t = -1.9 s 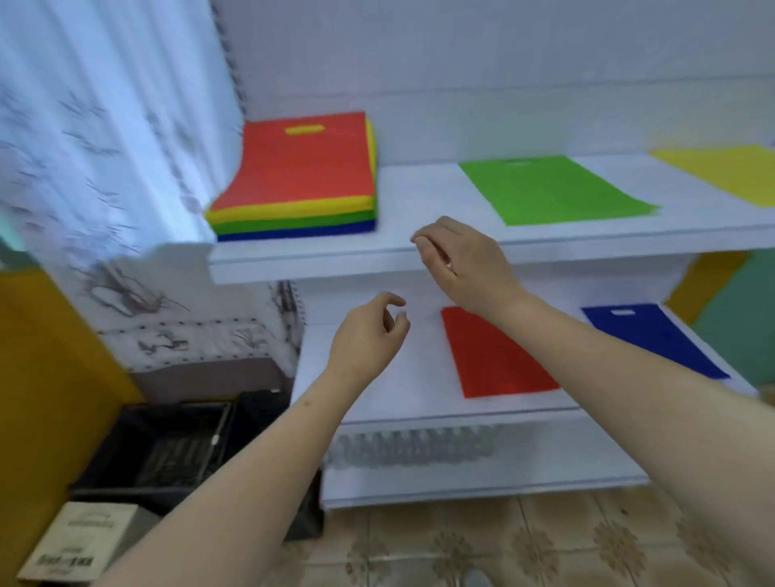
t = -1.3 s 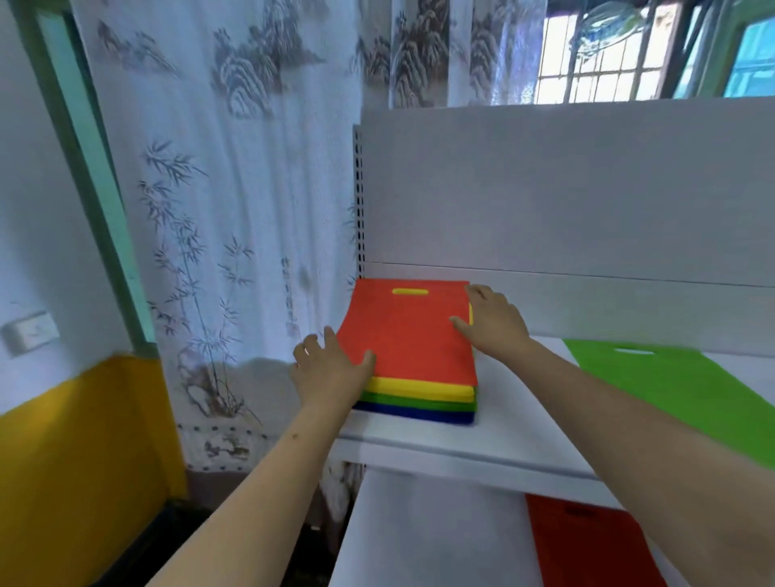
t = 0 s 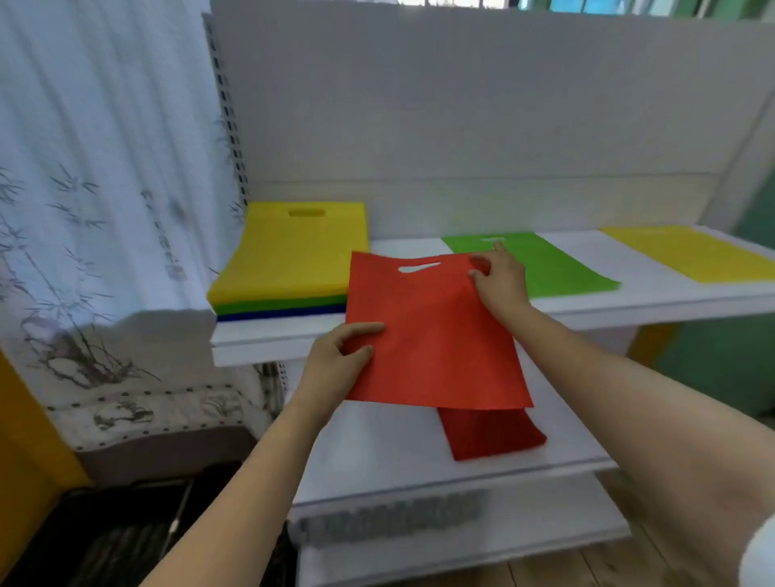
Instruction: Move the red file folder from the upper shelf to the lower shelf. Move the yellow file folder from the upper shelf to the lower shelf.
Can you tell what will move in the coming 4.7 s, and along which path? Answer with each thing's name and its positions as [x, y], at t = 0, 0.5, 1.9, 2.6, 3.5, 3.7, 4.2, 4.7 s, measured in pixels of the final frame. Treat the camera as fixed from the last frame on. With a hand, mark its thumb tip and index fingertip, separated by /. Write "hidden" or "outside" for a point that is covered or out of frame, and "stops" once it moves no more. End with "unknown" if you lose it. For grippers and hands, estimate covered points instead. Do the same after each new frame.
red bag-like folder with handle slot: [430, 333] [498, 430] [485, 405] stops
yellow bag-like folder with handle slot: [297, 254] [297, 254] [297, 254] [297, 254] [297, 254] [297, 254] [317, 225] [395, 165]
left hand: [367, 349]/[383, 327] [440, 485]/[459, 465] [482, 463]/[463, 437] [483, 422]/[467, 411] [302, 303]/[298, 299] [285, 265]/[246, 261] [281, 281]/[268, 285] [370, 249]/[365, 232]
right hand: [474, 274]/[472, 261] [553, 396]/[550, 364] [524, 460]/[526, 427] [507, 385]/[510, 371] [366, 232]/[371, 218] [351, 222]/[366, 189] [345, 233]/[342, 228] [442, 183]/[439, 181]

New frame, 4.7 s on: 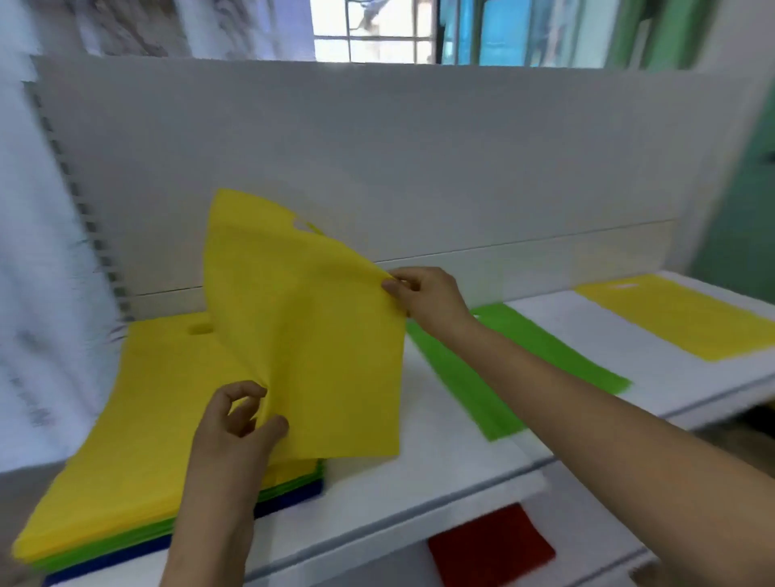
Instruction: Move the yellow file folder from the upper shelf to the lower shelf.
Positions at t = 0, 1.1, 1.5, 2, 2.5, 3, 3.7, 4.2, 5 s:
yellow bag-like folder with handle slot: [315, 333] [714, 308] [699, 317] [610, 294] stops
yellow bag-like folder with handle slot: [151, 424] [151, 424] [151, 424] [151, 424] [151, 424] [151, 424] [212, 410] [274, 353] [743, 320]
left hand: [299, 417]/[287, 393] [731, 336]/[700, 313] [754, 350]/[696, 322] [692, 312]/[653, 296] [461, 369]/[423, 353] [184, 444]/[120, 437] [149, 437]/[143, 420] [235, 403]/[229, 351] [694, 361]/[672, 318]
right hand: [394, 282]/[389, 276] [681, 275]/[672, 263] [668, 287]/[675, 288] [625, 248]/[621, 242] [422, 292]/[411, 271] [258, 357]/[274, 303] [245, 348]/[255, 344] [359, 291]/[351, 270] [747, 273]/[736, 251]

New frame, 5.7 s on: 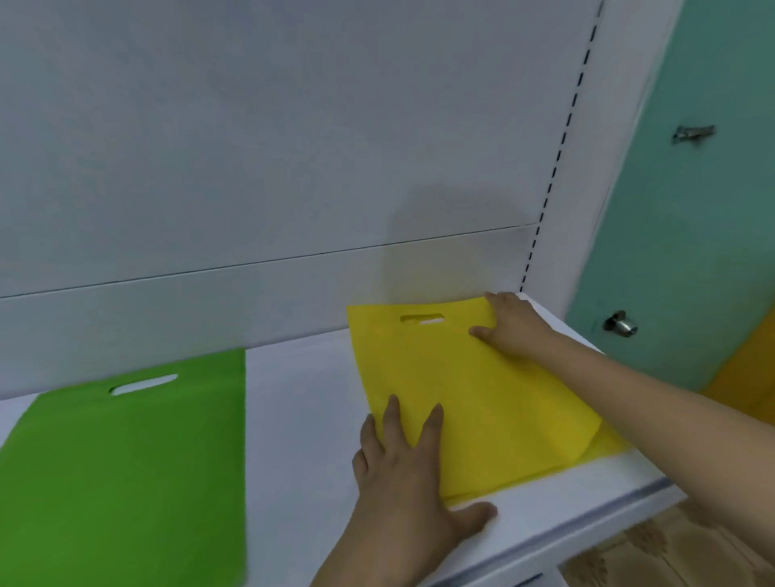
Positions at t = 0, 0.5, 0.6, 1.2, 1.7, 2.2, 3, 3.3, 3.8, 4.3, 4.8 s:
yellow bag-like folder with handle slot: [472, 393] [490, 385] [494, 387] [356, 392] [356, 392] [356, 392] [356, 392] [356, 392] [356, 392] [356, 392] hidden
yellow bag-like folder with handle slot: outside outside outside outside outside outside outside outside outside [509, 491] [485, 393]
left hand: [487, 499]/[436, 394] [520, 485]/[453, 379] [529, 482]/[453, 376] [417, 370]/[362, 323] outside outside unknown
right hand: [468, 330]/[488, 294] [489, 310]/[502, 294] [496, 313]/[509, 294] [398, 260]/[411, 226] outside outside outside outside [389, 552]/[404, 460] [609, 363]/[581, 328] [517, 288]/[494, 271]

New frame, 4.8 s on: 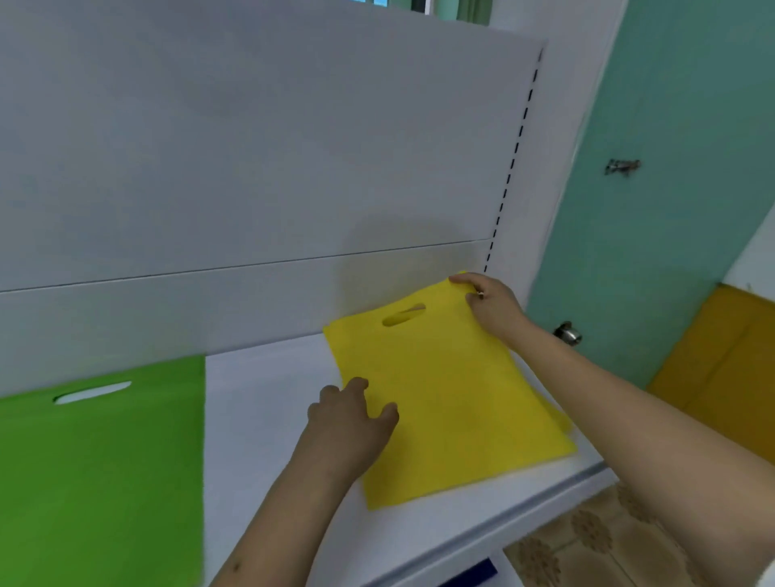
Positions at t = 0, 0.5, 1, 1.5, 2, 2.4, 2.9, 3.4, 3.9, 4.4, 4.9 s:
yellow bag-like folder with handle slot: outside outside outside outside outside outside outside outside [409, 513] [459, 404] [454, 396]
left hand: [394, 395]/[365, 372] [391, 365]/[356, 357] [390, 361]/[354, 351] [142, 459]/[76, 422] unknown
right hand: [472, 297]/[452, 281] [447, 318]/[457, 306] [455, 324]/[461, 305] [194, 297]/[229, 237] outside outside outside outside [500, 359]/[509, 324] [490, 316]/[474, 293] [458, 313]/[458, 299]

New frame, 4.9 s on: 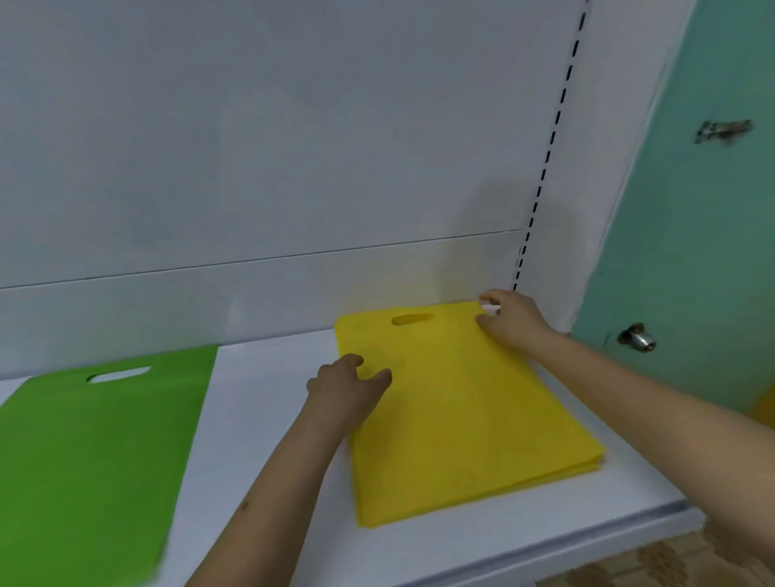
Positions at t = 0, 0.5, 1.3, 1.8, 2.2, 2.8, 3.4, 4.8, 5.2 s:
yellow bag-like folder with handle slot: [460, 409] [459, 400] hidden hidden hidden outside outside hidden hidden
yellow bag-like folder with handle slot: outside outside outside outside outside outside outside [447, 414] outside
left hand: [391, 364]/[359, 356] [379, 354]/[348, 342] outside outside outside outside [49, 539]/[63, 437] [400, 388]/[369, 369] [339, 379]/[304, 350]
right hand: [478, 314]/[483, 298] [466, 303]/[478, 297] outside outside outside outside [364, 397]/[389, 358] [483, 320]/[507, 324] [371, 283]/[394, 258]

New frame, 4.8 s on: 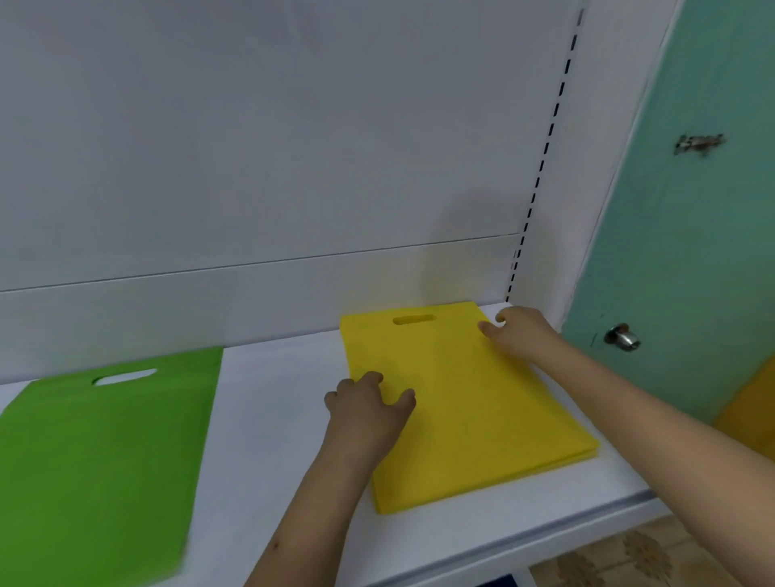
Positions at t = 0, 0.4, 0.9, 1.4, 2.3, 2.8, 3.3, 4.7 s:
yellow bag-like folder with handle slot: [460, 405] [60, 527] [60, 527] [60, 527] [60, 527] [60, 527] [60, 527] hidden
yellow bag-like folder with handle slot: outside outside outside outside outside outside [232, 535] [461, 401]
left hand: [409, 385]/[376, 368] [351, 376]/[315, 349] outside outside outside outside outside/[42, 522] [370, 343]/[366, 359]
right hand: [482, 320]/[505, 324] [379, 285]/[399, 261] outside outside outside outside [364, 421]/[335, 415] [473, 306]/[485, 307]

